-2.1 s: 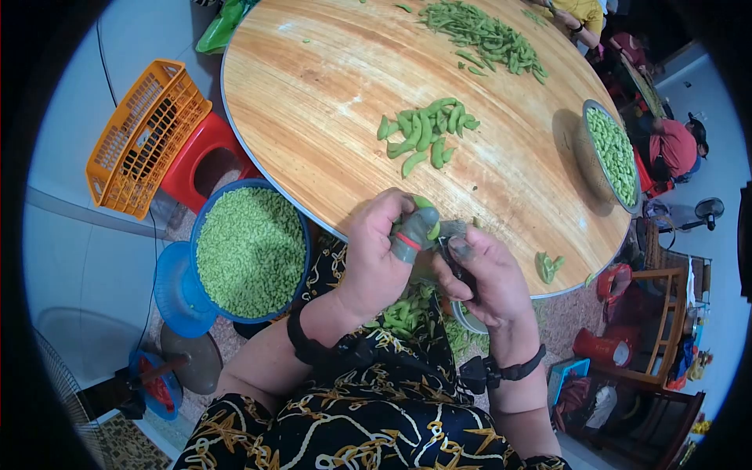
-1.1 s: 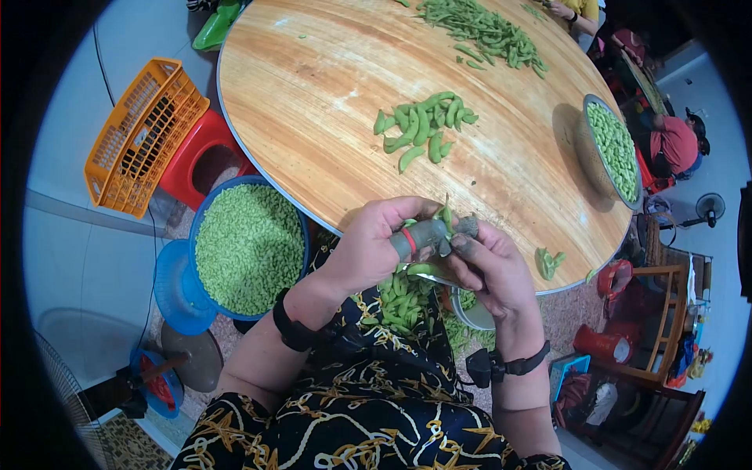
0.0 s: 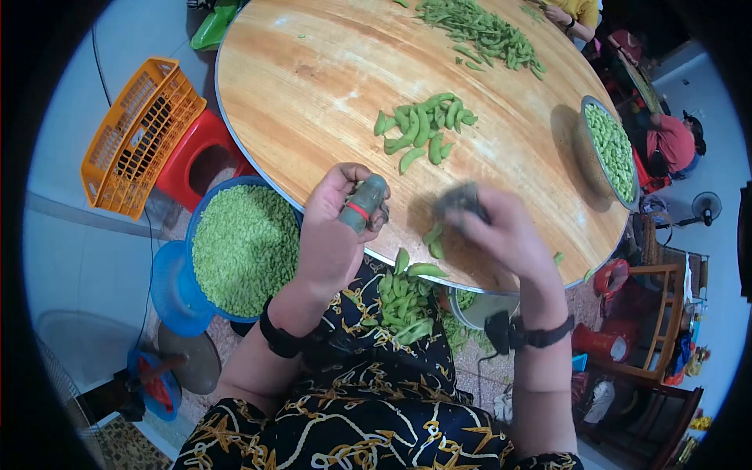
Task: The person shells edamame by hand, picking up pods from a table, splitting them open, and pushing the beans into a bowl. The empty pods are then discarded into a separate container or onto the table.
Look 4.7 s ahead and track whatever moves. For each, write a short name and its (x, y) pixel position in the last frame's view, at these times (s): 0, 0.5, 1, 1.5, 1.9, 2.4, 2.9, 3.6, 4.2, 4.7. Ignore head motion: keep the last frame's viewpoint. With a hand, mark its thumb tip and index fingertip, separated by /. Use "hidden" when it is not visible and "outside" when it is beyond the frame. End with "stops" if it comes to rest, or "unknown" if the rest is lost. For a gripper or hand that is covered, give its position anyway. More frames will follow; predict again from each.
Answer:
small black shelling knife: (470, 207) (446, 174) (459, 226) (457, 240) (437, 230) (463, 211) (474, 209) (466, 154) (450, 194) (449, 214)
green edamame pod: (409, 159) (415, 167) (428, 192) (433, 212) (424, 219) (428, 195) hidden hidden hidden hidden
green edamame pod: (435, 149) (435, 149) (435, 149) (435, 149) (435, 149) (435, 149) (435, 149) (435, 149) (410, 202) (417, 202)
handful of shelled green beans: hidden hidden (386, 185) (390, 191) (392, 195) (395, 200) (413, 225) (376, 189) (382, 194) (389, 188)
left hand: (367, 183)/(369, 175) (390, 186)/(396, 157) (413, 190)/(408, 174) (425, 217)/(432, 211) (403, 193)/(406, 195) (414, 199)/(415, 173) (433, 225)/(431, 189) (404, 184)/(403, 162) (411, 194)/(411, 182) (415, 188)/(412, 179)
right hand: (453, 217)/(446, 203) (434, 177)/(430, 173) (457, 200)/(455, 237) (455, 214)/(451, 245) (440, 222)/(434, 242) (455, 211)/(449, 222) (459, 216)/(464, 221) (458, 158)/(460, 147) (429, 199)/(420, 209) (439, 196)/(444, 228)

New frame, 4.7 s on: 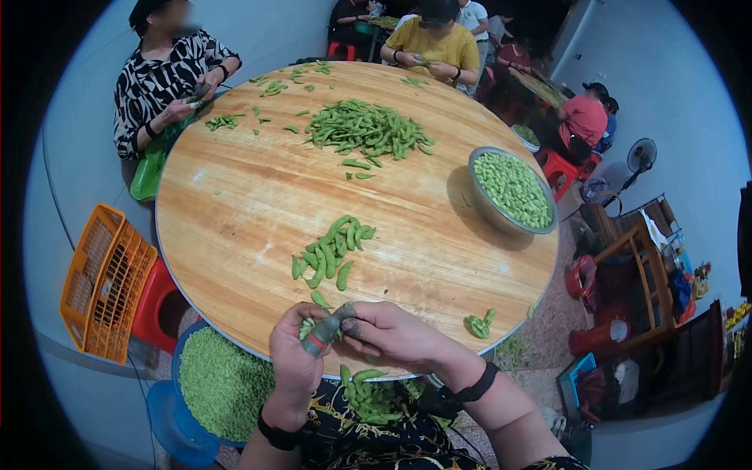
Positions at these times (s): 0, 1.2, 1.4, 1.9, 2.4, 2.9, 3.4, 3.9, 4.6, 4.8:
small black shelling knife: (356, 335) (370, 290) (366, 300) (355, 329) (357, 340) (366, 337) (374, 334) (382, 331) (368, 331) (365, 353)
green edamame pod: (336, 328) (364, 350) (364, 350) hidden hidden hidden hidden hidden hidden hidden
green edamame pod: (343, 276) (343, 276) (339, 276) (317, 323) (318, 323) (323, 327) (360, 318) (356, 337) (360, 360) hidden
handful of shelled green beans: (307, 329) (312, 322) (320, 326) (316, 329) (312, 332) (310, 334) (327, 331) (335, 348) (322, 355) (282, 344)
left hand: (326, 323)/(321, 317) (324, 327)/(331, 311) (339, 328)/(346, 312) (337, 328)/(339, 304) (339, 328)/(329, 320) (343, 335)/(334, 325) (343, 334)/(340, 313) (358, 350)/(335, 305) (352, 361)/(347, 348) (314, 344)/(313, 336)
right hand: (344, 325)/(357, 346) (358, 296)/(365, 290) (346, 286)/(362, 275) (343, 333)/(341, 334) (354, 332)/(364, 356) (347, 341)/(343, 350) (375, 317)/(371, 316) (364, 338)/(362, 332) (360, 337)/(358, 337) (357, 367)/(354, 370)

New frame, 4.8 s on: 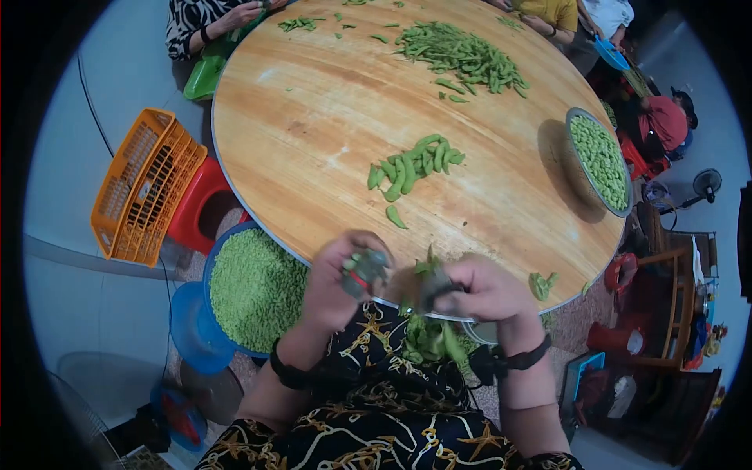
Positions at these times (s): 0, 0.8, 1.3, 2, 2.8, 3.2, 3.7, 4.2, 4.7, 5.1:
small black shelling knife: (447, 289) (429, 253) (442, 286) hidden hidden (482, 166) (448, 187) (446, 233) (440, 295) hidden
green edamame pod: (395, 216) (403, 230) (409, 240) (417, 252) hidden hidden hidden hidden hidden hidden
green edamame pod: hidden hidden hidden hidden hidden hidden hidden (425, 273) (416, 264) (420, 244)
handful of shelled green beans: (351, 262) (371, 259) (382, 256) (391, 259) (401, 276) (294, 283) (230, 284) hidden hidden hidden
left hand: (389, 268)/(390, 258) (403, 280)/(410, 249) (410, 253)/(413, 247) (415, 260)/(413, 252) (423, 281)/(439, 270) (400, 247)/(417, 237) (233, 281)/(227, 276) (417, 292)/(425, 281) (421, 246)/(416, 247) (427, 256)/(427, 246)
right hand: (435, 303)/(428, 305) (411, 265)/(404, 267) (435, 259)/(424, 279) (430, 267)/(415, 267) (456, 169)/(459, 163) (482, 173)/(487, 172) (442, 194)/(450, 184) (439, 276)/(422, 282) (436, 267)/(421, 275) (446, 258)/(434, 262)

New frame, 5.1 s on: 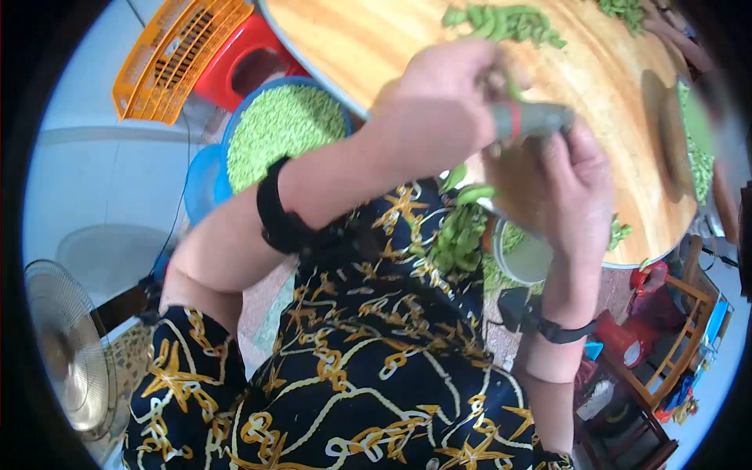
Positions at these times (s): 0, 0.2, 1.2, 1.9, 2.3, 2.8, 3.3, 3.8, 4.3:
small black shelling knife: hidden hidden (588, 189) (562, 174) (568, 182) (561, 194) (544, 199) (563, 215) (583, 166)
green edamame pod: (512, 94) (512, 101) (568, 157) (540, 129) (541, 129) (530, 119) (543, 133) (555, 149) (559, 129)
left hand: (520, 111)/(521, 101) (525, 109)/(537, 113) (567, 185)/(573, 163) (537, 110)/(538, 107) (537, 113)/(532, 107) (544, 124)/(531, 123) (550, 151)/(549, 160) (554, 144)/(561, 140) (575, 156)/(579, 138)
right hand: (542, 128)/(524, 127) (554, 129)/(537, 130) (595, 150)/(576, 153) (562, 141)/(545, 169) (572, 147)/(547, 178) (562, 165)/(545, 197) (548, 172)/(530, 177) (573, 176)/(551, 196) (566, 167)/(546, 173)

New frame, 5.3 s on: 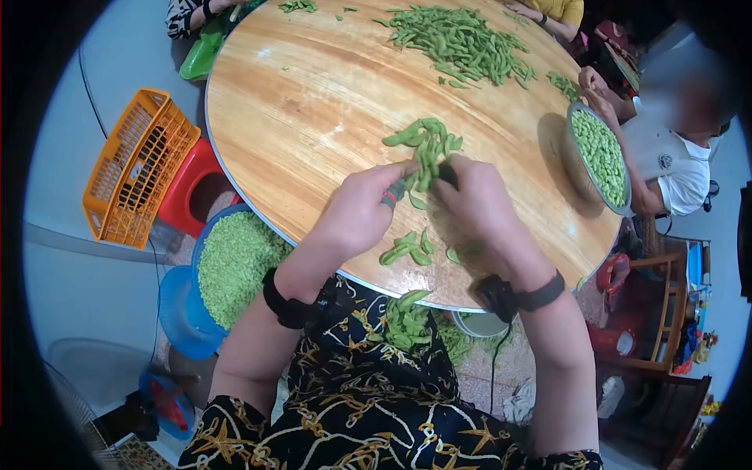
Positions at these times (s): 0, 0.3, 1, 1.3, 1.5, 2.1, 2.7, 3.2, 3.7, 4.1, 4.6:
small black shelling knife: (447, 175) (477, 227) (467, 279) (476, 258) (478, 252) (485, 236) (484, 240) (468, 242) (473, 224) (441, 184) (460, 274)
green edamame pod: (424, 176) (450, 203) (449, 233) (440, 225) (448, 220) (457, 233) (457, 262) (454, 268) (452, 274) hidden hidden
green edamame pod: hidden hidden hidden hidden hidden hidden hidden hidden hidden (429, 176) (438, 236)
handful of shelled green beans: hidden hidden hidden (421, 242) (421, 239) (429, 254) (436, 270) hidden hidden hidden hidden
left hand: (385, 191)/(411, 163) (450, 227)/(456, 216) (448, 235)/(456, 234) (452, 248)/(453, 231) (453, 244)/(454, 220) (460, 246)/(466, 215) (469, 276)/(464, 216) (472, 283)/(479, 262) (409, 228)/(417, 210) (424, 261)/(446, 251) (422, 234)/(433, 221)
right hand: (439, 181)/(450, 174) (457, 234)/(455, 229) (465, 251)/(451, 261) (460, 251)/(453, 255) (465, 245)/(456, 249) (472, 235)/(470, 231) (466, 243)/(468, 227) (467, 242)/(458, 234) (476, 218)/(469, 210) (436, 192)/(453, 185) (451, 253)/(441, 259)

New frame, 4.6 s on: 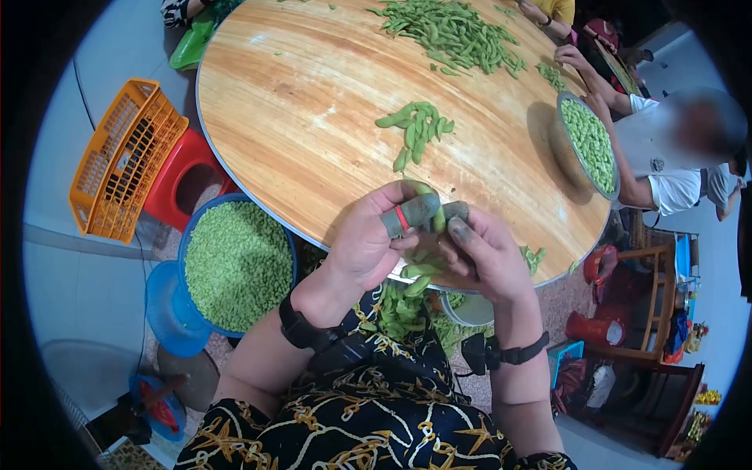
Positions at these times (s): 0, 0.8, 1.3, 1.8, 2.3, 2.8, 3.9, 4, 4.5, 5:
small black shelling knife: (458, 249) (454, 242) (467, 218) (478, 206) (480, 220) (475, 207) (417, 173) (417, 167) (457, 222) (454, 235)
green edamame pod: (435, 211) (441, 224) (437, 200) (451, 218) (451, 245) (439, 245) hidden hidden hidden hidden
green edamame pod: hidden hidden hidden hidden hidden (425, 182) (402, 169) (398, 167) (433, 203) (432, 213)
handful of shelled green beans: hidden hidden (416, 214) hidden hidden hidden (368, 189) (368, 190) (407, 206) hidden
left hand: (419, 209)/(429, 196) (432, 219)/(440, 209) (440, 214)/(433, 189) (443, 226)/(442, 190) (443, 246)/(448, 216) (433, 228)/(435, 220) (386, 190)/(395, 174) (388, 190)/(397, 174) (418, 204)/(422, 198) (430, 209)/(434, 200)
right hand: (449, 228)/(438, 234) (458, 232)/(447, 244) (462, 216)/(461, 211) (467, 207)/(459, 200) (464, 224)/(462, 214) (453, 211)/(452, 193) (416, 180)/(427, 170) (412, 176)/(424, 167) (451, 211)/(453, 231) (450, 217)/(443, 232)

